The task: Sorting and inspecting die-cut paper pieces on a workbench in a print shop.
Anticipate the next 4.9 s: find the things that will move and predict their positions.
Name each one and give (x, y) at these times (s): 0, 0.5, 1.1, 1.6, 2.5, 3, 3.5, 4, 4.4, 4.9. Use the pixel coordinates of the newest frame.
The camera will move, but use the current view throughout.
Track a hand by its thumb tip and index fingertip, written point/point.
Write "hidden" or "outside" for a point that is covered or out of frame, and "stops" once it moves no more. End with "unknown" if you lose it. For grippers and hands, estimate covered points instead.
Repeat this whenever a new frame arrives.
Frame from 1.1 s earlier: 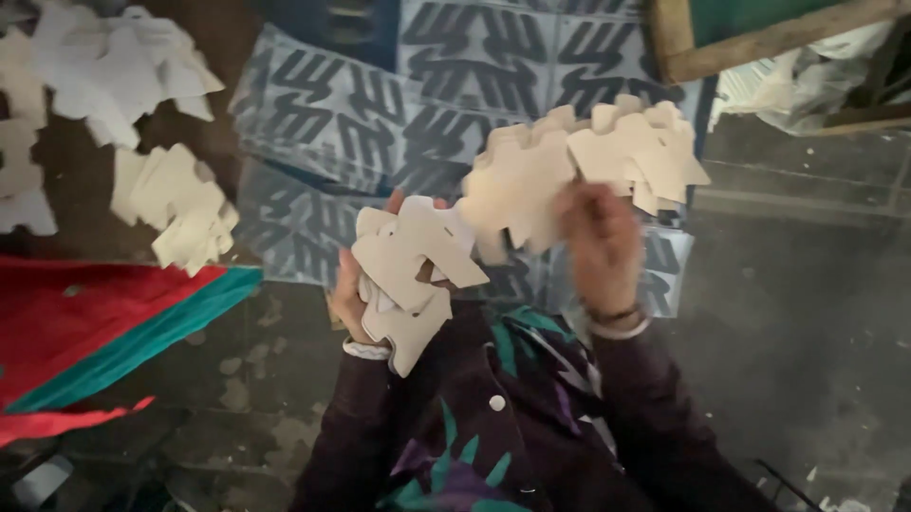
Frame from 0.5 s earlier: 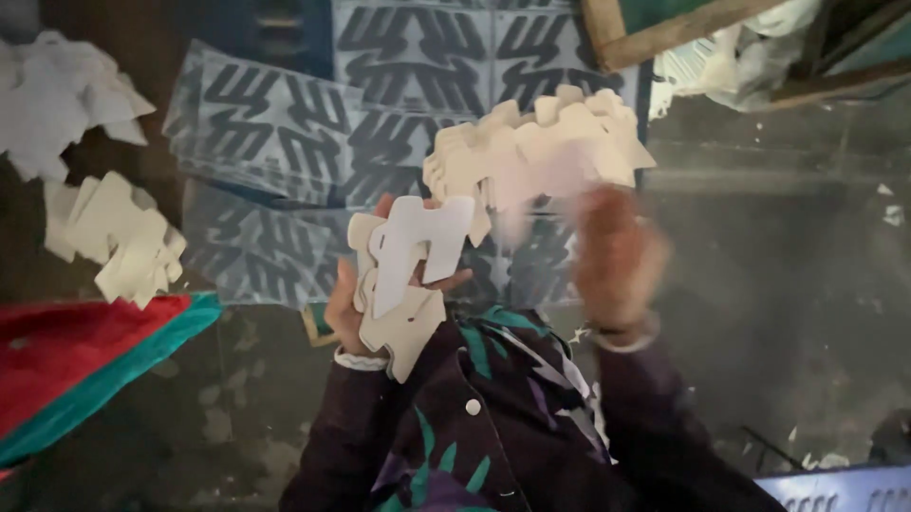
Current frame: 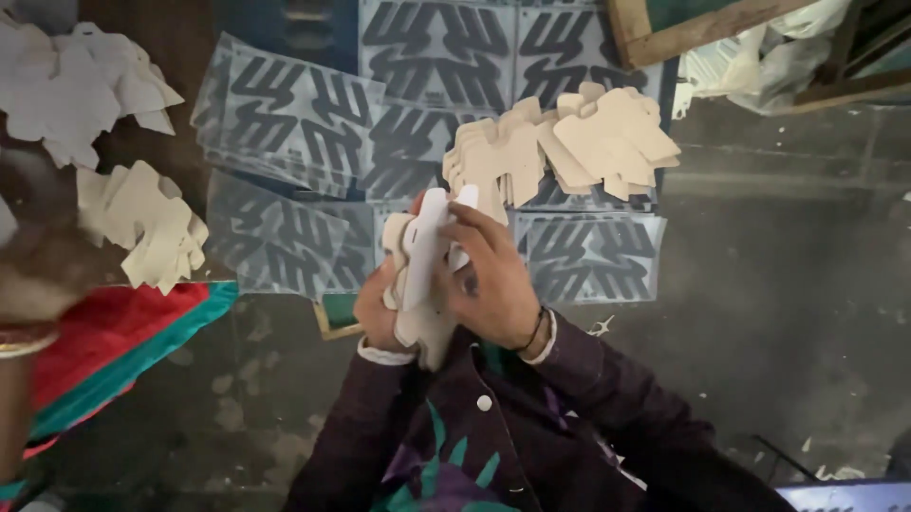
stack of cream die-cut paper pieces: (419, 282) (412, 277) (401, 282) (429, 279) (411, 267) (450, 255) hidden hidden hidden hidden
stack of white die-cut paper pieces: (94, 85) (94, 85) (94, 85) (94, 85) (94, 85) (94, 85) (94, 85) (178, 92) (210, 69) (452, 245)
white-backed die-cut paper piece: (433, 239) (474, 231) (500, 166) (507, 158) hidden hidden hidden hidden hidden hidden
cream die-cut paper piece: hidden hidden hidden (443, 277) (565, 139) (593, 153) stops
left hand: (388, 256)/(424, 202) (359, 265)/(407, 213) (347, 259)/(401, 198) (382, 252)/(432, 216) (374, 244)/(423, 220) (363, 220)/(451, 227) (388, 262)/(415, 248) (337, 326)/(360, 307) (303, 306)/(332, 287) (396, 212)/(458, 191)
right hand: (434, 274)/(443, 227) (523, 242)/(520, 223) (538, 162)/(539, 153) (479, 268)/(482, 252) (561, 202)/(555, 182) (517, 214)/(522, 204) (512, 176)/(545, 137) (221, 108)/(228, 63) (281, 91)/(278, 57) (469, 249)/(482, 207)

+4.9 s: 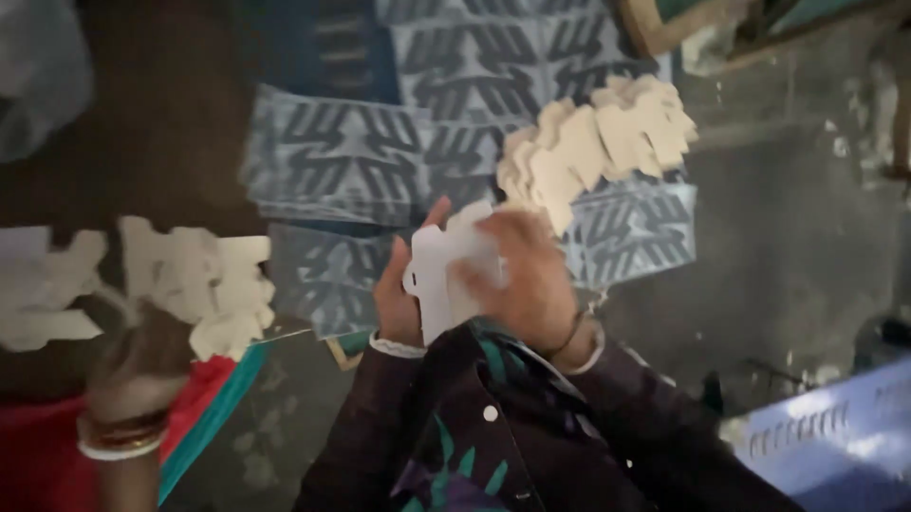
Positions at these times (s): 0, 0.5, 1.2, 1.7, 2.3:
stack of white die-cut paper pieces: (453, 270) (435, 290) (451, 328) (462, 324) (456, 311)
left hand: (389, 238)/(447, 207) (402, 292)/(407, 246) (408, 307)/(433, 274) (402, 301)/(432, 275) (401, 315)/(444, 285)
right hand: (467, 265)/(474, 221) (661, 186)/(624, 178) (490, 288)/(497, 262) (620, 189)/(633, 178) (461, 335)/(461, 306)

